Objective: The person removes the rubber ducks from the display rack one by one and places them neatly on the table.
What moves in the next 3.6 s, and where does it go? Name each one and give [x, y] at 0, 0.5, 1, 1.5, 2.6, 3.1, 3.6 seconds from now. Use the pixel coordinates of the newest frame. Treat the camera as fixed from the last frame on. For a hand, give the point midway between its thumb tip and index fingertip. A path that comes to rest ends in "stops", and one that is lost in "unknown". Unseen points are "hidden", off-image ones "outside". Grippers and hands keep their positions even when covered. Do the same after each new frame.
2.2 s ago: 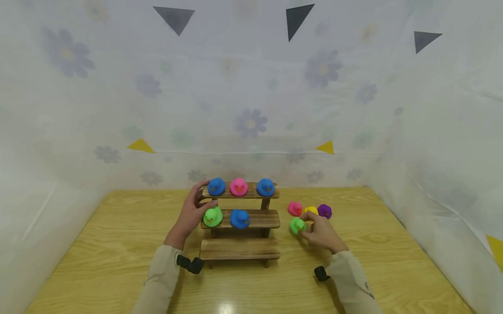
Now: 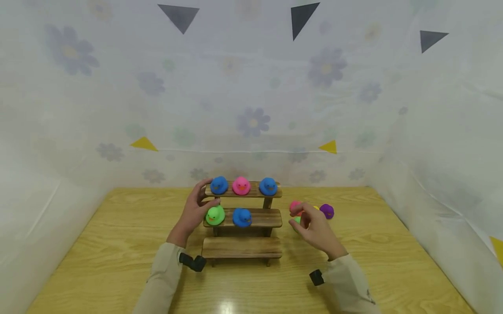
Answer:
blue rubber duck: [242, 218] [242, 218] [242, 218] [242, 218] [244, 215] [256, 214] [269, 213]
right hand: [292, 219] [274, 222] [259, 220] [246, 216] [243, 216] [256, 216] [268, 214]

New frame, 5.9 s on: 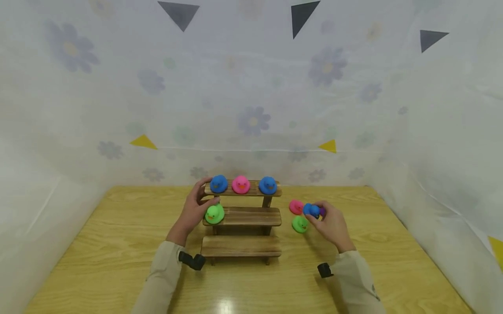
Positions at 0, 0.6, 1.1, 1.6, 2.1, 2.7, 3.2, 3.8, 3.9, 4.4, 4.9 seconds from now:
blue rubber duck: [311, 211] [317, 220] [316, 225] stops
right hand: [312, 212] [319, 223] [318, 226] [318, 226] [322, 219] [313, 212] [302, 213] [287, 217] [284, 218] [263, 227] [253, 229]

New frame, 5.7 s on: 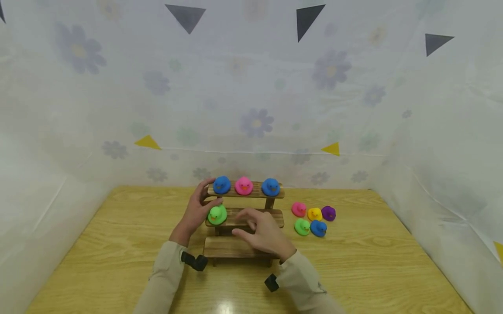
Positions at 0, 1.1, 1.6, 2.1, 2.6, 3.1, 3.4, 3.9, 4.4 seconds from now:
green rubber duck: [217, 215] [217, 215] [219, 215] [224, 217] [233, 218] [244, 219] [251, 218] [263, 215] [279, 211]
right hand: [235, 225] [218, 215] [220, 215] [225, 218] [235, 220] [246, 221] [254, 220] [267, 217] [283, 214]

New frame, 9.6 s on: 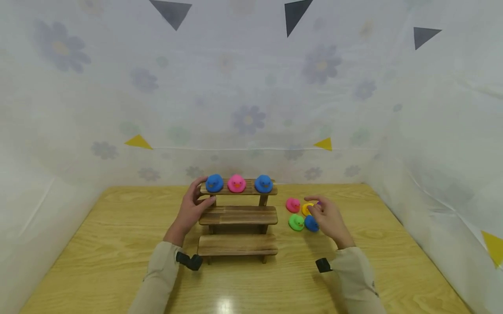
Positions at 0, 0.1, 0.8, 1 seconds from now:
right hand: [308, 203] [304, 202] [281, 189] [275, 188]

